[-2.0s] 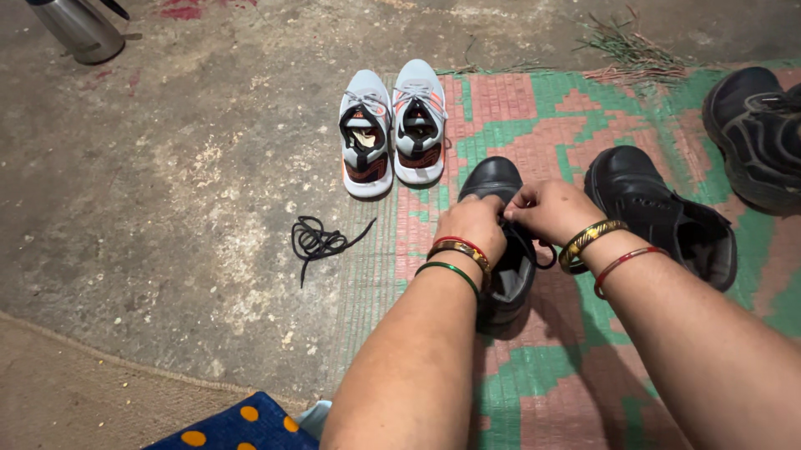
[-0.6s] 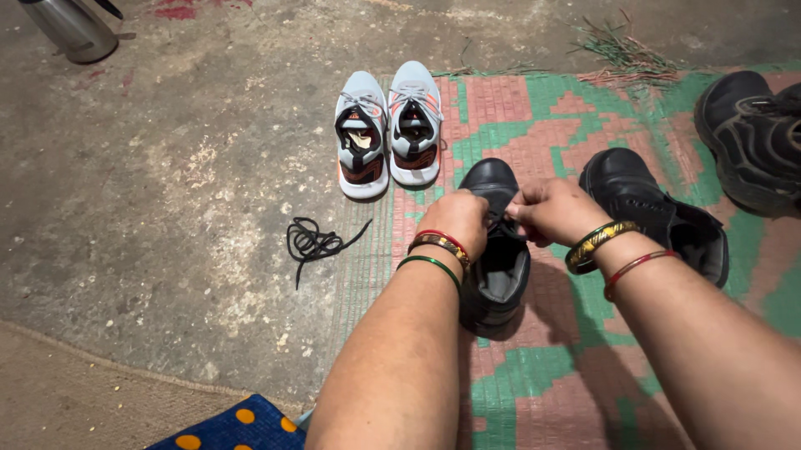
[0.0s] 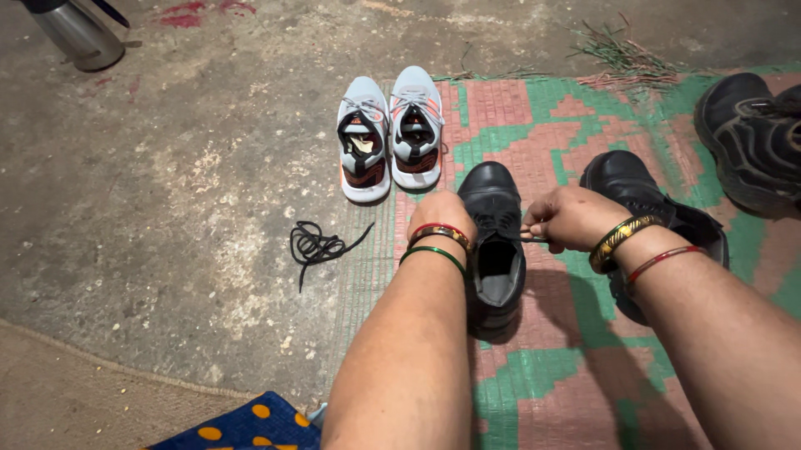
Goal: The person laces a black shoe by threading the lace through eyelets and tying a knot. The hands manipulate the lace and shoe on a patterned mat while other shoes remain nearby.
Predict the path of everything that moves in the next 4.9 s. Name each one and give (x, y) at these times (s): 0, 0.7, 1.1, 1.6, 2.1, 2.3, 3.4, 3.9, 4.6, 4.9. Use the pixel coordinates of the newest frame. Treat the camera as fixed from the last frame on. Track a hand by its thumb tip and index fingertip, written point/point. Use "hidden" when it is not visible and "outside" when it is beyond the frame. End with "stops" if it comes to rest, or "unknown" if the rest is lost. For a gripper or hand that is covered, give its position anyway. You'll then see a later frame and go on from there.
left hand: (459, 222)/(453, 208) (482, 217)/(474, 213) (494, 208)/(485, 210) (491, 238)/(481, 213) (487, 237)/(488, 229) (489, 242)/(485, 217) (504, 230)/(499, 216) (502, 257)/(470, 192) (491, 216)/(487, 214) (497, 226)/(486, 227)
right hand: (532, 231)/(531, 234) (524, 209)/(536, 222) (526, 194)/(538, 212) (516, 250)/(521, 226) (518, 232)/(520, 217) (519, 242)/(521, 210) (524, 234)/(515, 218) (524, 251)/(522, 211) (528, 216)/(536, 224) (533, 230)/(537, 235)

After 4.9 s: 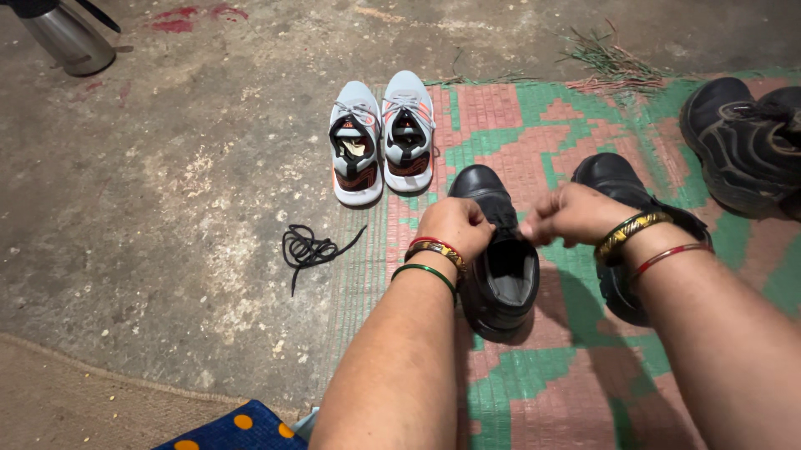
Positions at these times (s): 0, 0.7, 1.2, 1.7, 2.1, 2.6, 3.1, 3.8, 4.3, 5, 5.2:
black shoelace: (506, 229) (508, 225) (508, 228) (503, 226) (507, 231) (512, 233) (519, 236) (511, 230) (522, 227) (517, 221) (520, 215)
left hand: (491, 228)/(480, 229) (487, 217)/(478, 220) (466, 227)/(467, 220) (485, 229)/(486, 219) (461, 230)/(454, 221) (487, 199)/(484, 198) (503, 230)/(484, 197) (487, 215)/(485, 208) (516, 225)/(509, 214) (509, 216)/(507, 221) (511, 214)/(507, 221)
right hand: (526, 232)/(530, 237) (524, 195)/(529, 212) (551, 222)/(574, 226) (522, 232)/(521, 226) (532, 232)/(541, 235) (528, 237)/(536, 237) (530, 240)/(529, 234) (530, 232)/(538, 231) (522, 210)/(503, 167) (512, 192)/(514, 192) (564, 158)/(558, 157)

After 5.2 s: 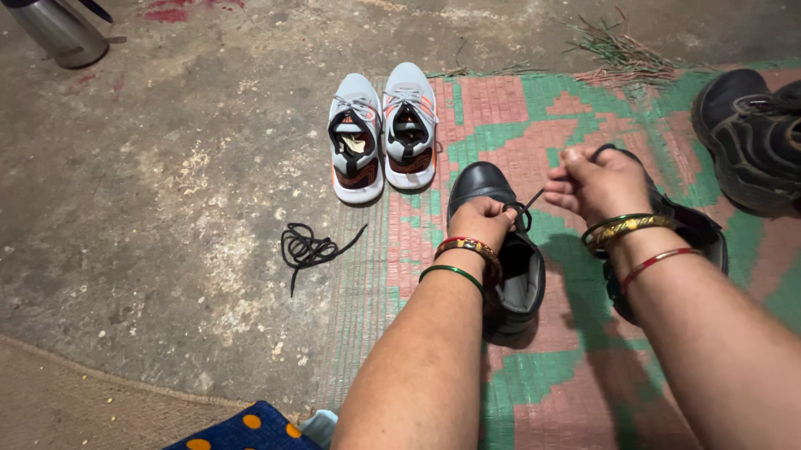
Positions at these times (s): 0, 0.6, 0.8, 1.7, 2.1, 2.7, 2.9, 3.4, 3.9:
black shoelace: (523, 212) (520, 221) (523, 219) (510, 223) (519, 217) (516, 223) (514, 224) (509, 224) (519, 226)
left hand: (514, 212)/(510, 218) (510, 214)/(508, 217) (515, 213)/(512, 218) (504, 214)/(485, 224) (518, 219)/(520, 198) (513, 216)/(495, 224) (511, 213)/(502, 221) (509, 208)/(504, 219) (509, 218)/(510, 223)
right hand: (569, 154)/(563, 153) (516, 210)/(517, 202) (529, 200)/(540, 191) (511, 221)/(517, 225) (520, 220)/(520, 225) (517, 220)/(519, 226) (515, 220)/(517, 224) (515, 223)/(519, 228) (517, 208)/(519, 216)

